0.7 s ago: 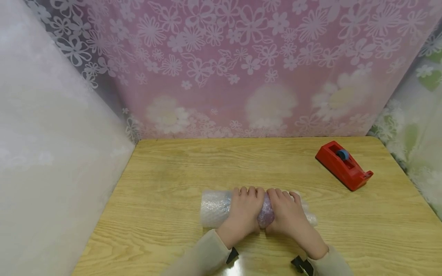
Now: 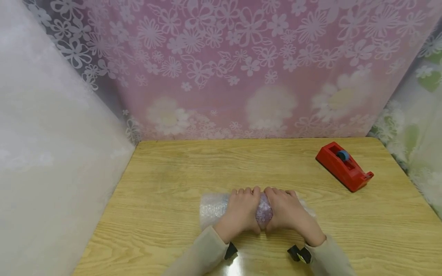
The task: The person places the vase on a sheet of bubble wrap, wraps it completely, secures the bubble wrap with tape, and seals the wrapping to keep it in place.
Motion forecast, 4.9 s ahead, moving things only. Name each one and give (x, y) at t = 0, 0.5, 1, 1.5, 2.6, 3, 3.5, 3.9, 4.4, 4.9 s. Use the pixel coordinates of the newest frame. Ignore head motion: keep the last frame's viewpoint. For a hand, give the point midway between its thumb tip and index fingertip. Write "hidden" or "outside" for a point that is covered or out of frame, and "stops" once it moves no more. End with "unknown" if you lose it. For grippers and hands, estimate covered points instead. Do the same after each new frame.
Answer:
purple vase in bubble wrap: (257, 211) (256, 214) (257, 214) (256, 213) (257, 216) (256, 219) (256, 220) (257, 217) (257, 215) (256, 212)
left hand: (262, 213) (263, 216) (264, 215) (263, 215) (262, 219) (261, 222) (260, 223) (264, 217) (267, 215) (265, 213)

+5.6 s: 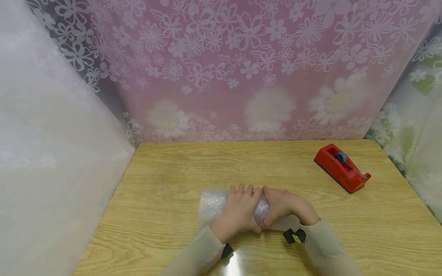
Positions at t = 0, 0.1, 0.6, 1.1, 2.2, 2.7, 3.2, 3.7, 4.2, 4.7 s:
right hand: (266, 211) (266, 210) (267, 210) (270, 210) (267, 209) (269, 207) (269, 206) (270, 204) (268, 201) (270, 209)

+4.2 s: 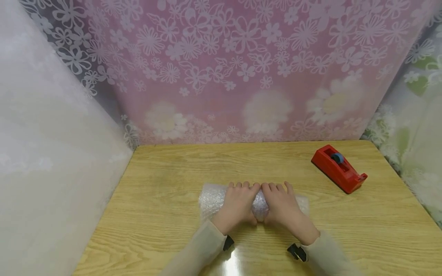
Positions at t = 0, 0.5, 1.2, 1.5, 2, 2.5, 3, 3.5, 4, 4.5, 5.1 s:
left hand: (262, 206) (261, 210) (263, 207) (260, 206) (257, 205) (256, 206) (256, 207) (258, 208) (257, 207) (261, 202) (256, 198)
right hand: (266, 203) (268, 210) (268, 209) (266, 209) (266, 205) (268, 204) (269, 204) (266, 202) (265, 200) (264, 197) (278, 184)

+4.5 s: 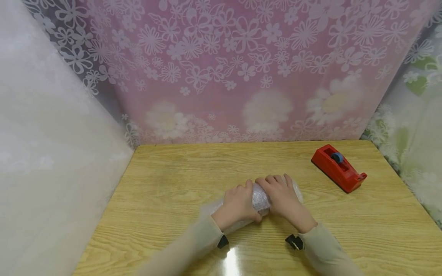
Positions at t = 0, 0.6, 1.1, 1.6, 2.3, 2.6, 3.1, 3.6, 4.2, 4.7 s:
left hand: (261, 201) (256, 197) (256, 198) (257, 199) (252, 189) (252, 191) (254, 187) stops
right hand: (264, 196) (278, 183) (285, 187) (269, 188) (267, 182) (265, 182) (263, 181) (259, 179) (280, 171) (361, 169)

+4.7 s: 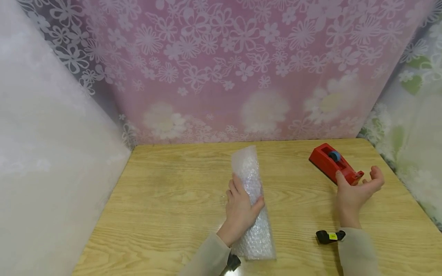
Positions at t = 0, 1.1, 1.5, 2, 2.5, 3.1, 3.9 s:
red tape dispenser: (336, 166) (332, 172) stops
right hand: (358, 167) (345, 180) (343, 183) (340, 180) (346, 176) (350, 178) (354, 186)

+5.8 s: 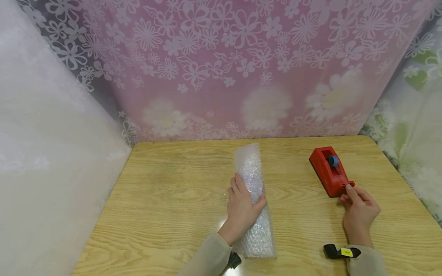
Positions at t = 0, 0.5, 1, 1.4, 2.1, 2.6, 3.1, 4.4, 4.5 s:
piece of clear tape: (349, 188) (348, 188) (348, 187) (347, 188) (313, 186) (267, 181) (258, 185) stops
right hand: (351, 185) (351, 188) (351, 187) (350, 188) (317, 185) (274, 182) (262, 187) (266, 189) (267, 188)

